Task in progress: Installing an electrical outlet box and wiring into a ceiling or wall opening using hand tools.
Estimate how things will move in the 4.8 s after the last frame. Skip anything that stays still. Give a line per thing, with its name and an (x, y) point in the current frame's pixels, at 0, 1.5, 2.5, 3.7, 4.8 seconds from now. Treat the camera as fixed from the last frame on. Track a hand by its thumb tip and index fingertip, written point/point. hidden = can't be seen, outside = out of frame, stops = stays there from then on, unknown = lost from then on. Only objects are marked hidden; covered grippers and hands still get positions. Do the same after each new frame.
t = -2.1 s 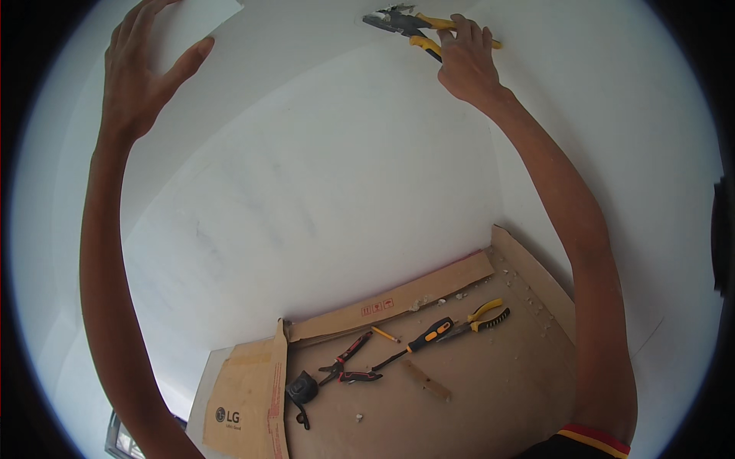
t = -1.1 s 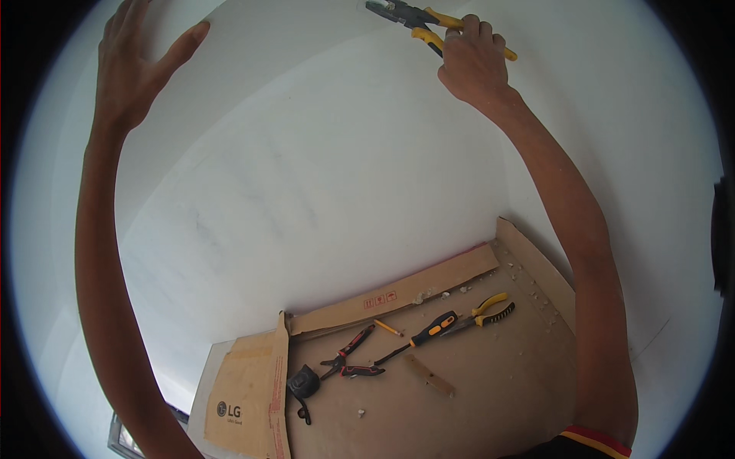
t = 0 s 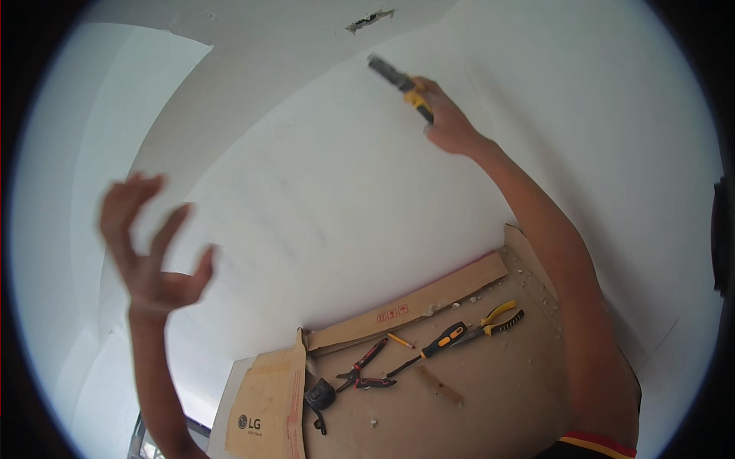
large yellow and black combination pliers: (410, 91) (395, 47) stops
left hand: (214, 233)/(192, 190) (170, 126)/(140, 81) stops
right hand: (435, 122)/(412, 96) (413, 83)/(390, 57) (398, 76)/(381, 44) (405, 72)/(398, 62) (403, 72)/(401, 63)

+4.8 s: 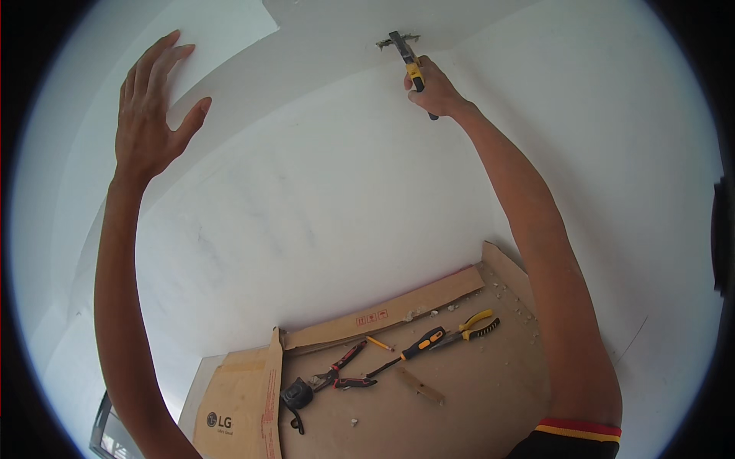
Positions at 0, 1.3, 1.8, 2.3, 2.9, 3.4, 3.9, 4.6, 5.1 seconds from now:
large yellow and black combination pliers: (411, 65) (414, 64) (415, 67) (417, 66) (405, 82) (413, 72) stops
right hand: (413, 94)/(411, 86) (420, 106)/(418, 71) (429, 106)/(434, 68) (423, 103)/(415, 72) (409, 129)/(403, 123) (421, 107)/(406, 85) (417, 95)/(401, 67) (422, 109)/(408, 93) (411, 104)/(403, 78)

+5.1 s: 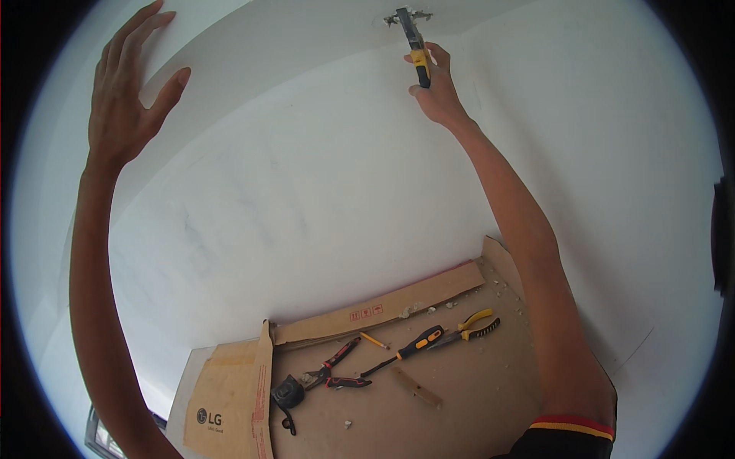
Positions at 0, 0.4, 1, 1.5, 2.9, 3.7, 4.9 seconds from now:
large yellow and black combination pliers: (417, 53) (419, 51) (383, 181) (347, 229) (415, 49) (416, 45) (428, 33)
right hand: (416, 88)/(408, 61) (417, 80)/(409, 62) (419, 224)/(407, 217) (402, 247)/(360, 221) (433, 89)/(415, 48) (442, 79)/(428, 57) (455, 72)/(440, 37)

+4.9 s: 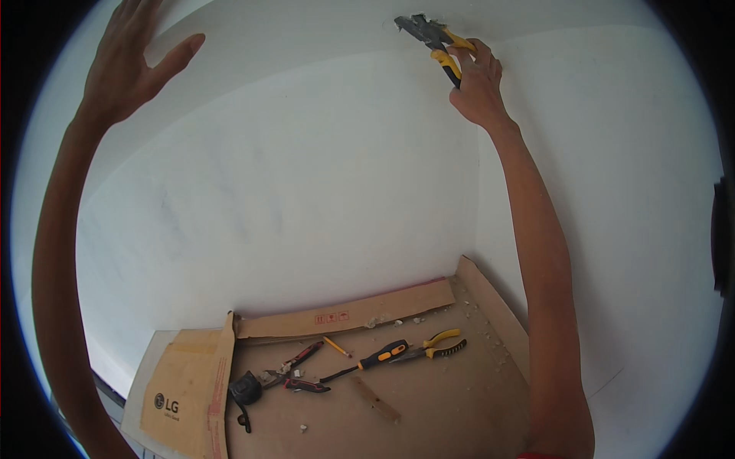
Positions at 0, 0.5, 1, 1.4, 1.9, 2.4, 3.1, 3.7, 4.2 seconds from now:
large yellow and black combination pliers: (442, 45) (433, 70) (433, 89) (362, 222) (331, 266) (346, 266) (353, 270) (363, 273) (362, 272)
right hand: (462, 88)/(454, 50) (445, 112)/(449, 100) (471, 122)/(452, 89) (427, 236)/(371, 200) (392, 251)/(352, 213) (396, 260)/(361, 221) (396, 255)/(357, 221) (412, 245)/(363, 209) (380, 273)/(360, 212)

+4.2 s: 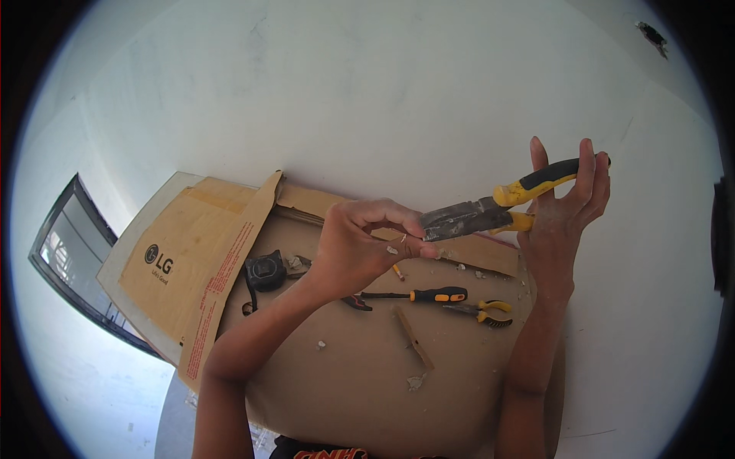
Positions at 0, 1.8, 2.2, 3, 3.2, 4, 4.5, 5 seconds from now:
large yellow and black combination pliers: (501, 208) (565, 106) (594, 53) (602, 36) (601, 36) (613, 43) (616, 38) (619, 47)
left hand: (430, 248)/(419, 237) (554, 134)/(559, 88) unknown
right hand: (498, 214)/(531, 145) (536, 147)/(535, 127) (562, 84)/(562, 49) (566, 49)/(567, 16) (567, 56)/(564, 18) (575, 54)/(572, 18) (575, 44)/(574, 9) (583, 51)/(579, 27)

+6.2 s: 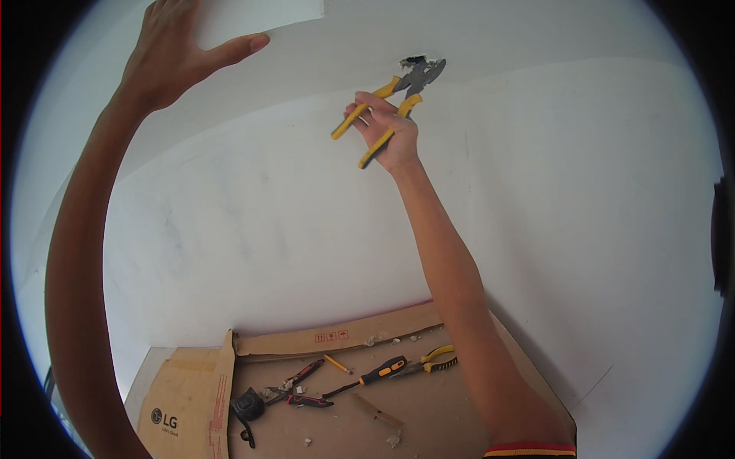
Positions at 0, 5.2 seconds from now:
large yellow and black combination pliers: (403, 91) (434, 95)
right hand: (378, 114)/(362, 98) (413, 120)/(408, 97)

